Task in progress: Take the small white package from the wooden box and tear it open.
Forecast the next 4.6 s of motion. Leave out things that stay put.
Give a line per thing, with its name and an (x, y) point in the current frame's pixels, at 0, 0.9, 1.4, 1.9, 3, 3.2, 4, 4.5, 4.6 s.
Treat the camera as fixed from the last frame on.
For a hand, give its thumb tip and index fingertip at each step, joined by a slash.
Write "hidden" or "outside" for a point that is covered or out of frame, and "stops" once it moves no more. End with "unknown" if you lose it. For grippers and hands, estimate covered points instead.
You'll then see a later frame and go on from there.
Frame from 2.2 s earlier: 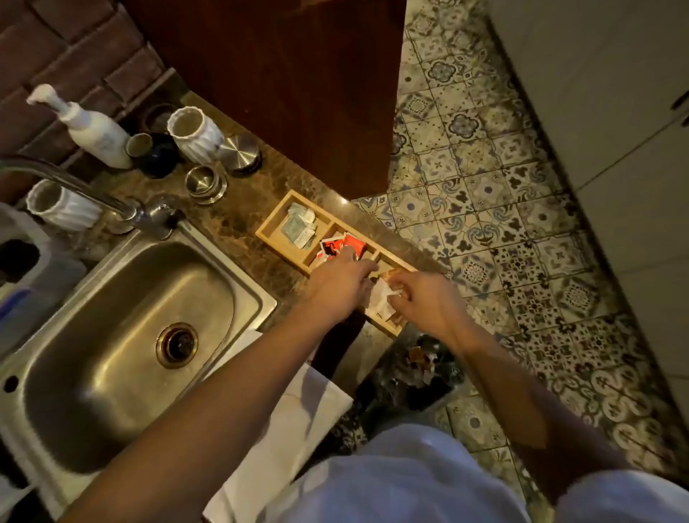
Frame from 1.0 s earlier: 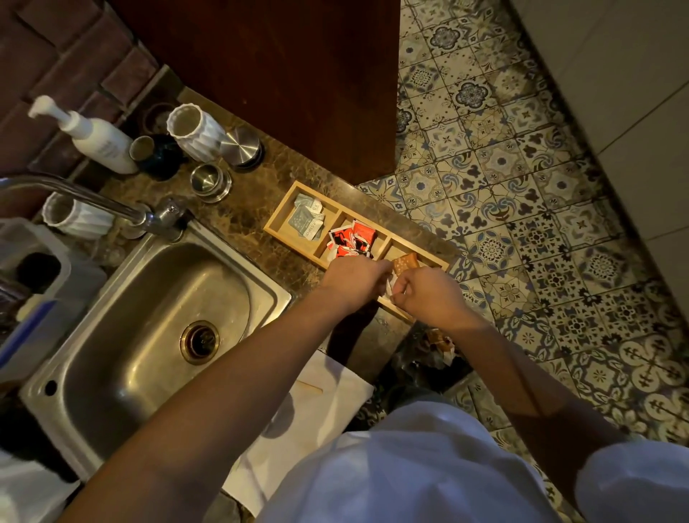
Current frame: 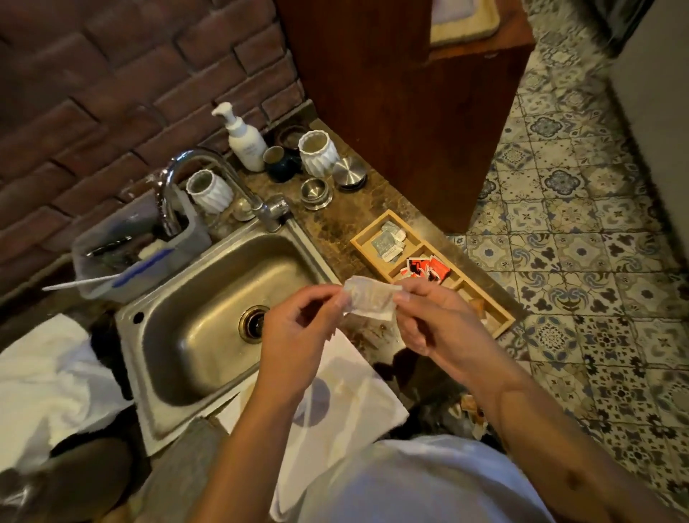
small white and brown packet: (371, 298) (183, 429) (147, 444) (161, 430) (153, 430) (169, 410) (177, 424) (172, 416) (175, 415)
left hand: (343, 295)/(350, 289) (173, 418)/(179, 414) (128, 432)/(133, 433) (129, 424)/(150, 417) (132, 386)/(159, 389) (162, 395)/(169, 396) (158, 404)/(180, 403) (160, 402)/(173, 402) (170, 400)/(175, 402)
right hand: (396, 298)/(383, 300) (182, 424)/(183, 413) (160, 438)/(163, 434) (171, 410)/(175, 412) (152, 410)/(159, 402) (163, 401)/(168, 401) (178, 395)/(173, 399) (170, 390)/(173, 390) (171, 394)/(176, 396)

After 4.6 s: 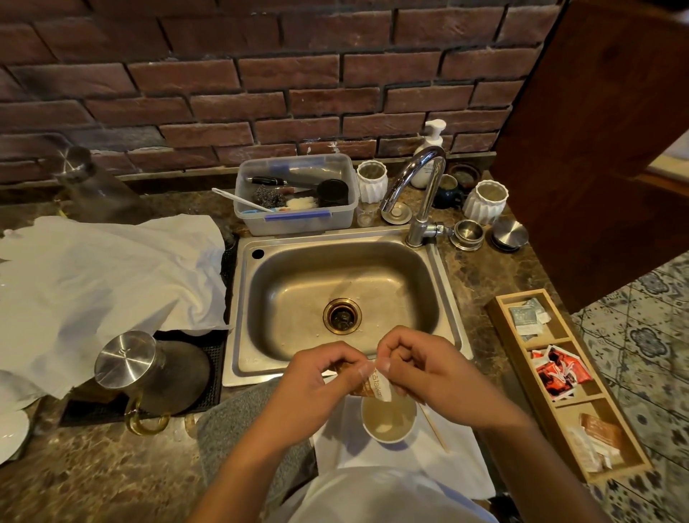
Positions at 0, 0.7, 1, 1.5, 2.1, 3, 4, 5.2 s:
small white and brown packet: (372, 384) (367, 390) (367, 388) (361, 378) (360, 379) (359, 373) (358, 369) (356, 365)
left hand: (369, 366)/(373, 371) (369, 370)/(375, 377) (367, 366)/(374, 374) (360, 351)/(368, 363) (363, 357)/(368, 366) (364, 355)/(373, 363) (363, 348)/(372, 359) (368, 349)/(378, 349)
right hand: (380, 363)/(379, 366) (376, 373)/(377, 380) (376, 369)/(376, 377) (370, 359)/(372, 364) (372, 364)/(369, 365) (372, 353)/(374, 352) (376, 350)/(372, 350) (370, 344)/(368, 344)

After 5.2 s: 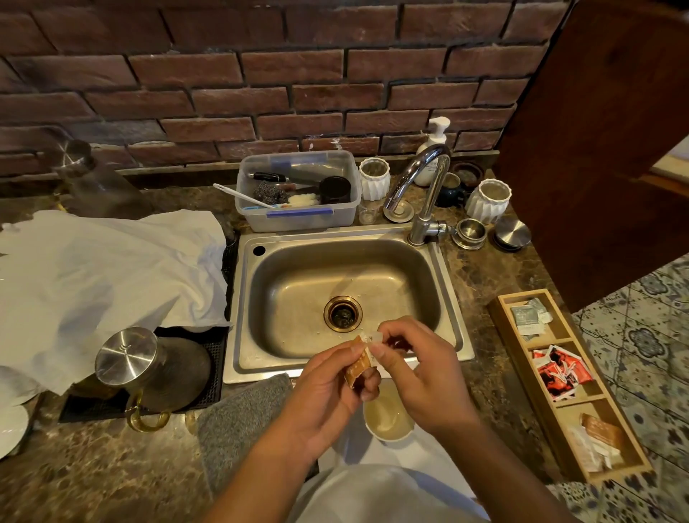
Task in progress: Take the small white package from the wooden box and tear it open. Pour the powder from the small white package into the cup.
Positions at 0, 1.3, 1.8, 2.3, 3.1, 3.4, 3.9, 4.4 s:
small white and brown packet: (360, 364) (349, 352) (347, 357) (341, 357) (364, 339) (400, 359) (424, 390) (421, 403)
narrow white paper strip: hidden (386, 322) (360, 333) (379, 341) (430, 324) (498, 368) (511, 424) (496, 417)
left hand: (373, 348)/(382, 348) (360, 345)/(367, 350) (363, 350)/(365, 363) (361, 352)/(355, 368) (367, 337)/(375, 345) (411, 362)/(409, 362) (431, 389)/(432, 393) (432, 405)/(428, 407)
right hand: (374, 344)/(373, 343) (377, 335)/(374, 338) (371, 354)/(370, 351) (371, 353)/(375, 370) (419, 337)/(414, 345) (485, 377)/(478, 390) (501, 428)/(498, 441) (494, 428)/(495, 440)

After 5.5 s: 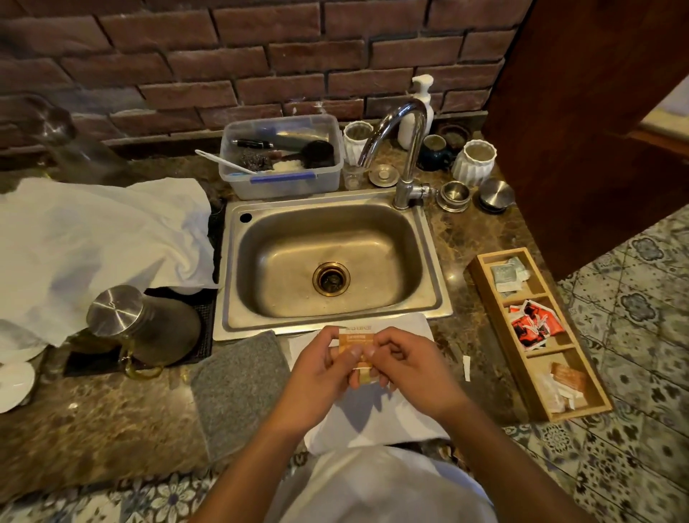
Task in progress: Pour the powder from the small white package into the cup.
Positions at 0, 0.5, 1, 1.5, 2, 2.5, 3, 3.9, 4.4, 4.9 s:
small white and brown packet: (356, 349) (354, 374) (360, 383) (364, 386) (366, 386) (368, 386) (369, 382) (369, 374) (366, 368) (366, 367)
left hand: (358, 345)/(361, 345) (347, 368)/(348, 395) (350, 379)/(351, 404) (354, 381)/(355, 405) (355, 382)/(358, 404) (358, 377)/(362, 403) (360, 376)/(363, 404) (362, 370)/(361, 401) (358, 359)/(358, 387) (359, 371)/(358, 391)
right hand: (369, 351)/(368, 356) (363, 372)/(365, 384) (368, 380)/(369, 396) (372, 383)/(372, 401) (375, 381)/(378, 401) (372, 378)/(375, 405) (376, 373)/(378, 402) (375, 362)/(384, 391) (371, 362)/(379, 389) (373, 355)/(383, 381)

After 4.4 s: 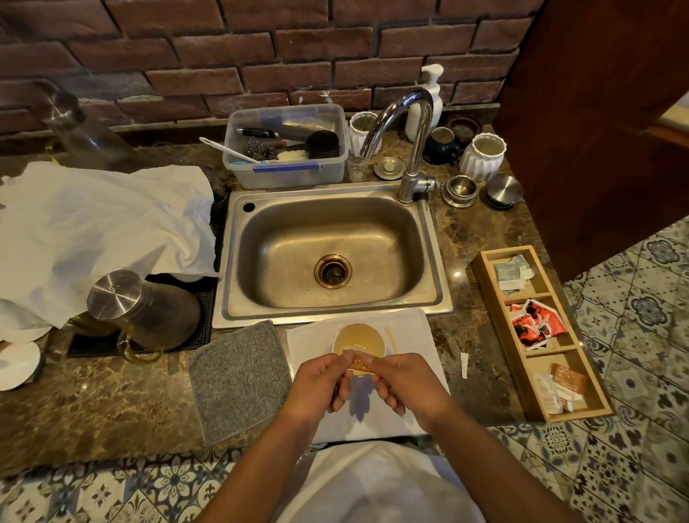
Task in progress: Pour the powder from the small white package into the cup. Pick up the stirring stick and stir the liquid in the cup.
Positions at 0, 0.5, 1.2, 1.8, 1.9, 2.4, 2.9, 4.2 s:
small white and brown packet: (360, 361) (360, 359) (359, 352) (370, 348) (372, 350) (421, 345) (501, 363) (496, 371)
narrow white paper strip: (464, 364) (464, 364) (464, 364) (464, 364) (464, 364) hidden hidden (450, 358)
left hand: (352, 352)/(351, 380) (354, 363)/(350, 384) (349, 352)/(354, 373) (360, 348)/(364, 369) (360, 349)/(365, 371) (401, 341)/(404, 364) (472, 362)/(471, 378) (465, 361)/(454, 358)
right hand: (365, 355)/(372, 383) (367, 348)/(376, 375) (368, 343)/(370, 363) (378, 344)/(382, 367) (379, 344)/(383, 367) (426, 345)/(425, 361) (494, 378)/(489, 388) (475, 373)/(482, 379)

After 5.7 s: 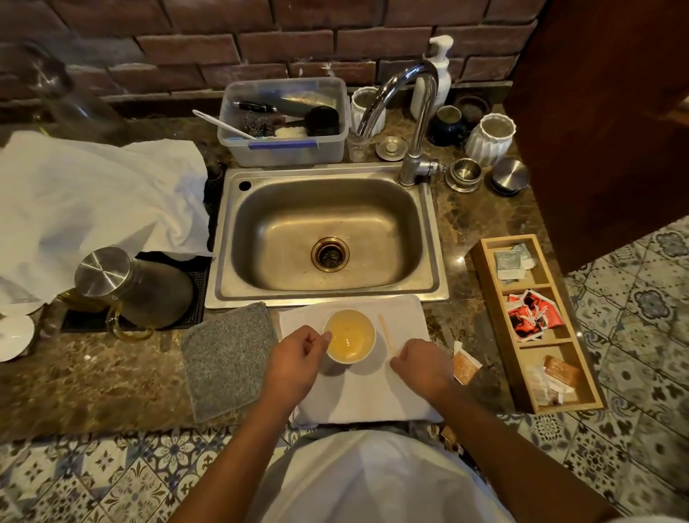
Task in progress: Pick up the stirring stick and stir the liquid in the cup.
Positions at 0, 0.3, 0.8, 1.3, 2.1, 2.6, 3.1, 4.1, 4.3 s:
wooden stirring stick: (386, 335) (394, 321) (383, 328) (373, 338) (373, 335) (352, 323) (358, 326) (340, 336) (350, 333)
right hand: (394, 355)/(403, 357) (396, 349)/(402, 354) (391, 341)/(384, 325) (369, 346)/(356, 333) (397, 327)/(386, 327) (354, 322)/(352, 318) (358, 320)/(359, 315) (337, 329)/(340, 326) (346, 322)/(351, 317)

